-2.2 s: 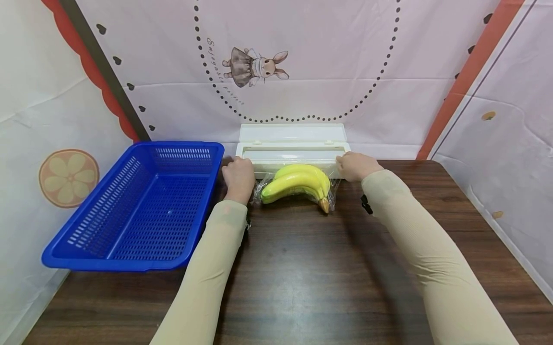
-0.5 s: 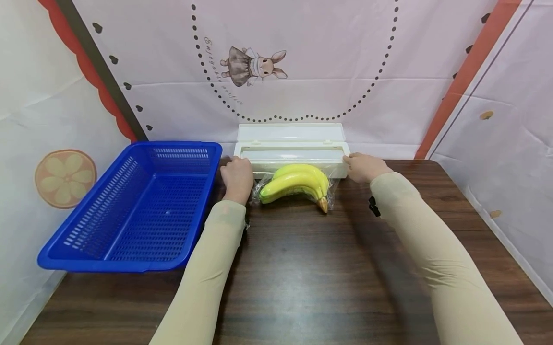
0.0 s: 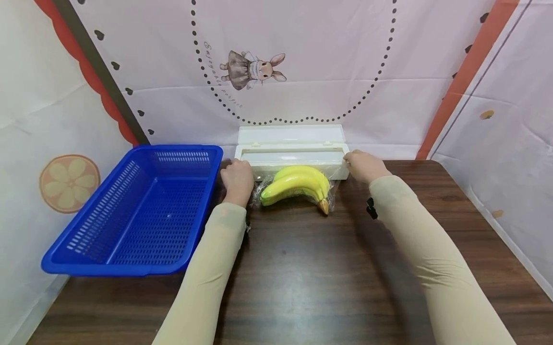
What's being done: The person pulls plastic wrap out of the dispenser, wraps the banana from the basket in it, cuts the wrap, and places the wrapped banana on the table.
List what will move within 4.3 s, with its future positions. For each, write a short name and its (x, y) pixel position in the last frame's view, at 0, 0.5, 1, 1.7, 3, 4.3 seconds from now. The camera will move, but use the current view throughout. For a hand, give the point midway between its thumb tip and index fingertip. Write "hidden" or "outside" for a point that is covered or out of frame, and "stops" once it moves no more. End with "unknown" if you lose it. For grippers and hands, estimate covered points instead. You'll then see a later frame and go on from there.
left hand: (241, 170) (241, 168) (257, 168) (255, 171) (274, 177) (287, 187)
right hand: (343, 162) (340, 162) (336, 164) (341, 168) (339, 178) (312, 189)

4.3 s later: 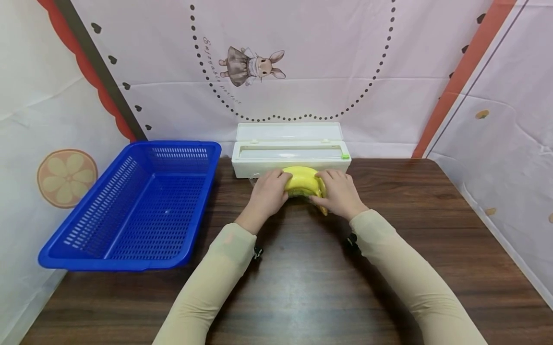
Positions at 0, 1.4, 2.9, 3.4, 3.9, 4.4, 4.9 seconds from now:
bunch of yellow bananas: (299, 183) (296, 198) (295, 191) stops
sheet of clear plastic wrap: (298, 187) (295, 198) (295, 191) stops
left hand: (286, 184) (304, 207) (293, 192) stops
right hand: (310, 187) (313, 184) (324, 178) (324, 179) (321, 173) stops

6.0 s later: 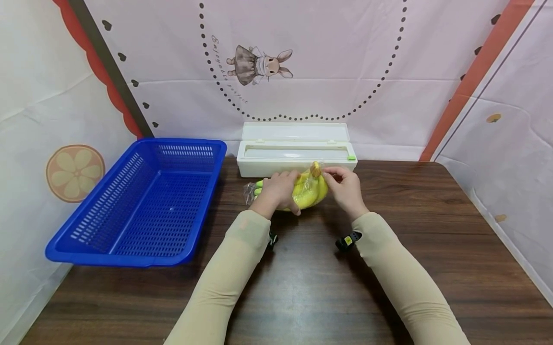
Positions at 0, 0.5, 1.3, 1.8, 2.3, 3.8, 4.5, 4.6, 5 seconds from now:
left hand: (297, 193) (297, 194) (297, 194) (298, 194) (298, 194) (282, 184) (279, 193) (280, 196) (284, 206)
right hand: (320, 171) (321, 174) (320, 165) (321, 169) (322, 171) (319, 175) (306, 194) (306, 195) (306, 199)

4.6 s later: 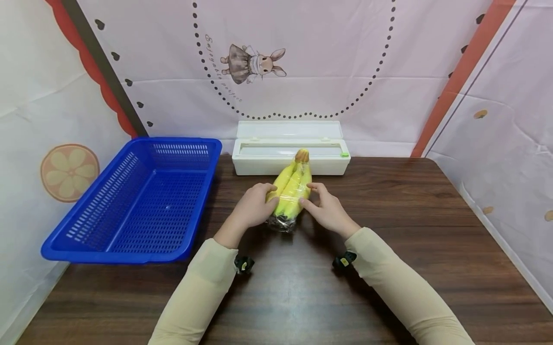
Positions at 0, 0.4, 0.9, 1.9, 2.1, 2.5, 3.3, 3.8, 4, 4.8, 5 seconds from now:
left hand: (275, 193) (279, 202) (279, 208) (287, 230) (286, 229) (286, 224) (288, 216) (284, 210) (284, 211) (285, 213) (282, 219)
right hand: (300, 191) (300, 195) (303, 199) (303, 227) (302, 227) (301, 226) (302, 222) (304, 222) (305, 216) (300, 211) (300, 211)

